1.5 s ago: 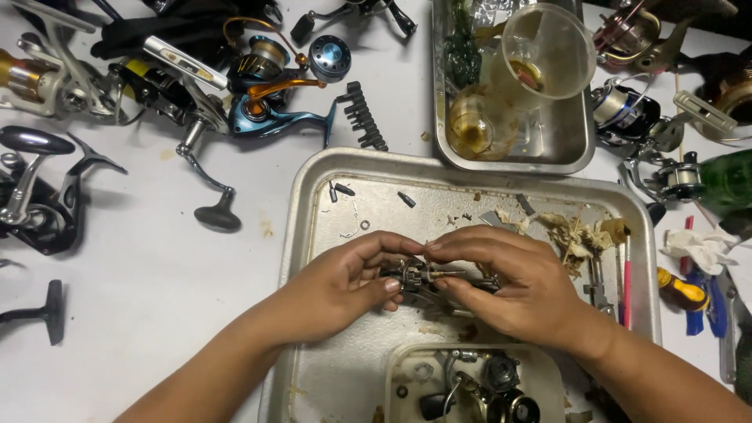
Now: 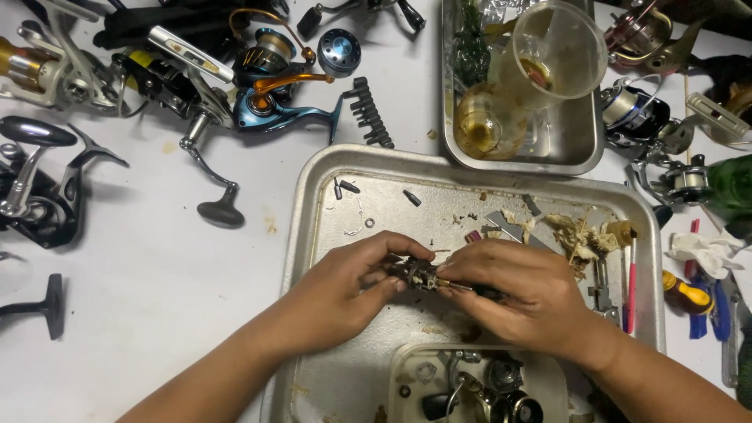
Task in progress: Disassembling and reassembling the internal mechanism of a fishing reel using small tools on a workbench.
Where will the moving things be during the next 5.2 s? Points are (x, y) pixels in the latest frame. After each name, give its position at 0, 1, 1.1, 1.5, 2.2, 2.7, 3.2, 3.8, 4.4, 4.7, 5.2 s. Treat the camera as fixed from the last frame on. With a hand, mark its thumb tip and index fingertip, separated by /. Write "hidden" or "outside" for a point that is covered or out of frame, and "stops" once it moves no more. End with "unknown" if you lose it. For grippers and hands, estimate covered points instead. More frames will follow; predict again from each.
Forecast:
left hand: (403, 282)/(430, 260) (404, 286)/(428, 263) (405, 286)/(429, 263) (412, 292)/(432, 266) (414, 293)/(428, 265) (407, 291)/(413, 273) (406, 290)/(406, 279) (393, 292)/(401, 300) (396, 291)/(405, 287) (406, 289)/(410, 276) (416, 291)/(424, 263)
right hand: (448, 291)/(442, 275) (440, 296)/(443, 283) (441, 293)/(441, 282) (446, 285)/(446, 277) (445, 282)/(448, 275) (446, 279)/(449, 273) (444, 279)/(446, 275) (443, 278)/(448, 270) (447, 279)/(448, 271) (447, 277)/(449, 272) (449, 272)/(450, 267)

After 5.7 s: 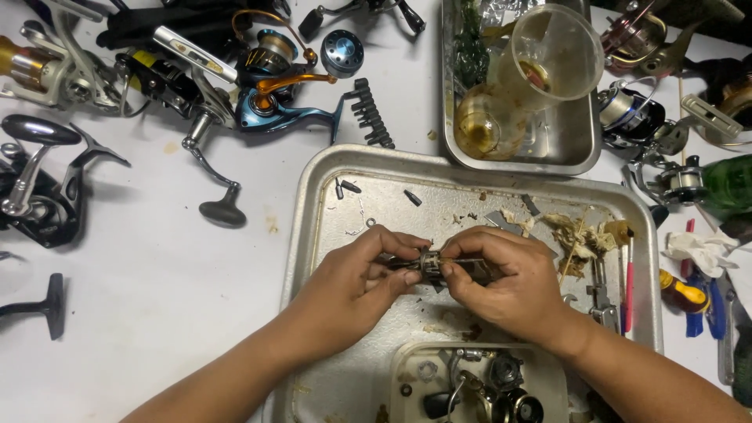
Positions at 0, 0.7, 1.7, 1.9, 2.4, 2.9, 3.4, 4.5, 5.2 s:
fishing reel gear and shaft assembly: (429, 264) (427, 261) (426, 263) (427, 262) (425, 263) (424, 263) (424, 265) (424, 275) (429, 282)
left hand: (418, 278)/(415, 264) (412, 269)/(407, 269) (415, 274)/(411, 266) (414, 276)/(412, 264) (411, 268)/(409, 260) (409, 264)/(409, 256) (409, 265)/(416, 251) (410, 270)/(416, 261) (415, 277)/(423, 270)
right hand: (444, 266)/(446, 262) (441, 264)/(442, 257) (439, 267)/(441, 258) (440, 266)/(442, 260) (439, 265)/(443, 262) (439, 267)/(444, 263) (439, 273)/(443, 265) (439, 279)/(435, 267) (441, 284)/(440, 277)

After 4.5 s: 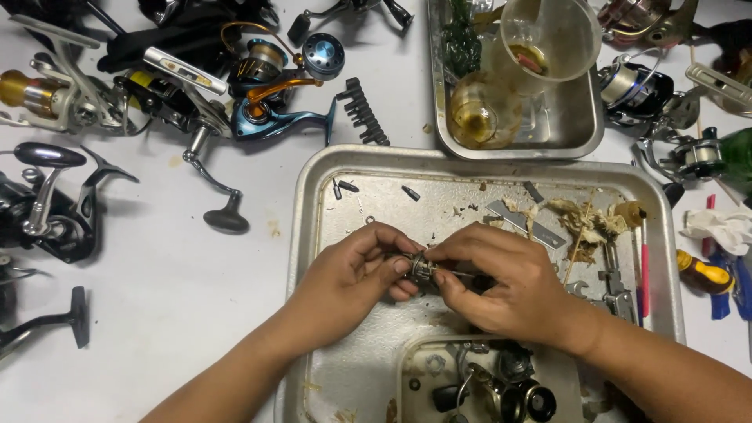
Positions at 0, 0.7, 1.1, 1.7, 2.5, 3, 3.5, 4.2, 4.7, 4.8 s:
left hand: (407, 265)/(414, 256) (411, 272)/(420, 264) (411, 276)/(420, 270) (406, 271)/(406, 266) (411, 275)/(429, 243) (412, 278)/(430, 247) (414, 282)/(430, 248) (417, 287)/(431, 250) (411, 278)/(414, 258) (415, 281)/(417, 259)
right hand: (434, 272)/(430, 261) (437, 278)/(435, 271) (440, 281)/(438, 276) (435, 289)/(439, 257) (444, 278)/(447, 256) (449, 274)/(448, 259) (449, 269)/(448, 259) (450, 270)/(450, 263) (454, 275)/(452, 252) (458, 274)/(454, 255)

